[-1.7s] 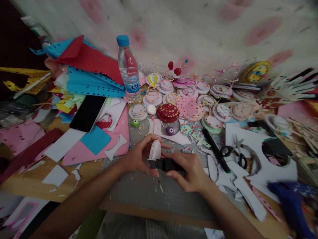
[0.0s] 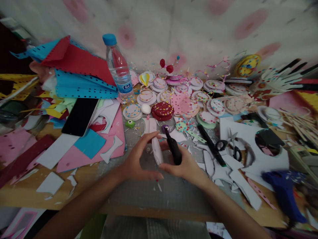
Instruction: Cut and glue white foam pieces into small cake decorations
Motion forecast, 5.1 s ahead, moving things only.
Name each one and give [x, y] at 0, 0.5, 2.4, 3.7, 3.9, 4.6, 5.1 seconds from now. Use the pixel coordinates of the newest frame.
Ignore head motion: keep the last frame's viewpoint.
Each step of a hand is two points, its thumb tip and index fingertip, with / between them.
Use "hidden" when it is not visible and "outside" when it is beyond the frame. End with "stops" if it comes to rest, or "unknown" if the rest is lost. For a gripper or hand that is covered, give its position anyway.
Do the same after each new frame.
white foam disc: [158, 152] [157, 153] [148, 143] [154, 172] [150, 173] [149, 180] [150, 179]
black utility knife: [174, 149] [176, 151] [179, 147] [192, 141] [192, 141] [172, 193] [175, 192]
left hand: [162, 178]/[159, 134] [158, 169]/[159, 140] [156, 154]/[152, 134] [154, 181]/[150, 167] [148, 177]/[147, 167] [147, 182]/[151, 181] [147, 183]/[150, 180]
right hand: [158, 165]/[159, 146] [160, 167]/[159, 147] [173, 149]/[173, 143] [188, 134]/[189, 136] [187, 134]/[188, 135] [170, 199]/[169, 185] [174, 198]/[171, 183]

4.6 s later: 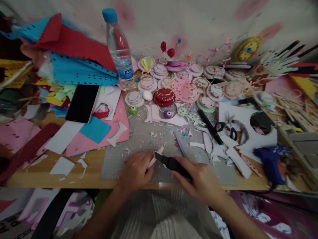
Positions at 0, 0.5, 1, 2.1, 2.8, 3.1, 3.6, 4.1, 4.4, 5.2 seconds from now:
white foam disc: [154, 159] [155, 158] [150, 166] [160, 166] [154, 166] [157, 164] [156, 166] [154, 166] [154, 166] [127, 176]
black utility knife: [176, 167] [178, 166] [214, 149] [192, 172] [177, 183] [174, 186] [177, 180] [175, 184] [175, 183] [225, 187]
left hand: [152, 161]/[155, 159] [152, 161]/[155, 159] [148, 167]/[151, 164] [163, 169]/[165, 155] [146, 169]/[158, 160] [144, 172]/[159, 163] [144, 171]/[158, 161] [143, 171]/[157, 161] [144, 171]/[158, 160] [129, 180]/[134, 166]
right hand: [174, 171]/[172, 161] [178, 170]/[174, 159] [204, 156]/[204, 150] [184, 165]/[180, 160] [174, 191]/[169, 175] [169, 195]/[165, 177] [176, 186]/[172, 170] [171, 194]/[165, 176] [172, 191]/[166, 174] [215, 181]/[206, 164]

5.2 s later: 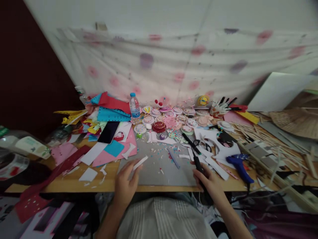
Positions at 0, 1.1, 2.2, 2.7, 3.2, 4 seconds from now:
white foam disc: [140, 163] [161, 161] [160, 160] [159, 163] [156, 165] [165, 154]
black utility knife: [201, 174] [192, 168] [191, 166] [170, 173] [172, 168] [181, 155]
left hand: [141, 166]/[143, 160] [142, 168]/[144, 171] [160, 162]/[162, 159] [158, 170]/[157, 173] [157, 169]/[156, 175] [135, 151]/[139, 161]
right hand: [192, 167]/[190, 164] [185, 162]/[184, 160] [185, 160]/[184, 160] [171, 178]/[166, 170] [172, 172]/[170, 166] [173, 155]/[175, 154]

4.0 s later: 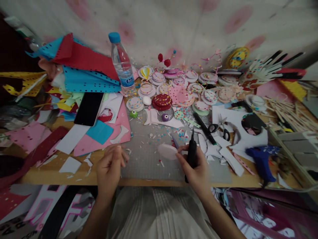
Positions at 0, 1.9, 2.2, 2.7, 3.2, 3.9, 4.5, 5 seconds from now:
white foam disc: [168, 152] [156, 148] stops
black utility knife: [191, 155] [199, 150] [199, 151] [199, 151] [199, 151] [197, 148] [183, 139] [184, 139]
left hand: [121, 150]/[128, 163] [145, 158]/[153, 146] [145, 157]/[151, 145] [144, 157]/[152, 145] [146, 158]/[153, 144] [149, 154]/[150, 143] [104, 143]/[113, 132] [149, 136]/[151, 133]
right hand: [178, 153]/[182, 151] [192, 148]/[188, 146] unknown

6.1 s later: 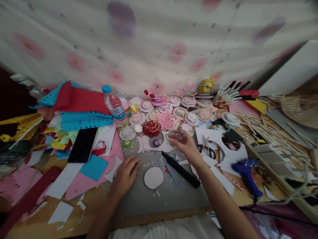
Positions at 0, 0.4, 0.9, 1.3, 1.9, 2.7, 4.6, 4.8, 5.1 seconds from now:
blue hot glue gun: [246, 173] [246, 173] [246, 173] [246, 173] [246, 173] [246, 173] hidden hidden [186, 188]
small clear plastic dome: [175, 135] [182, 145] [186, 145] [175, 141] [185, 145] [179, 140] hidden hidden hidden
left hand: [138, 165]/[142, 161] [143, 161]/[144, 159] [141, 163]/[142, 162] [139, 163]/[140, 164] [152, 173]/[153, 171] [152, 182]/[154, 168] [149, 188]/[151, 184] [150, 198]/[153, 195] [149, 201]/[153, 193]
right hand: [170, 139]/[173, 133] [179, 147]/[177, 140] [181, 145]/[184, 139] [168, 145]/[174, 136] [179, 145]/[179, 140] [171, 142]/[179, 133] unknown

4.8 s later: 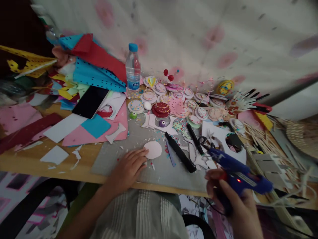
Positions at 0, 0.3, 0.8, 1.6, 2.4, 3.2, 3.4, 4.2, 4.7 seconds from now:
blue hot glue gun: hidden [184, 161] [173, 154] [167, 150] [169, 150] [170, 152] [171, 152] [177, 150] [220, 157]

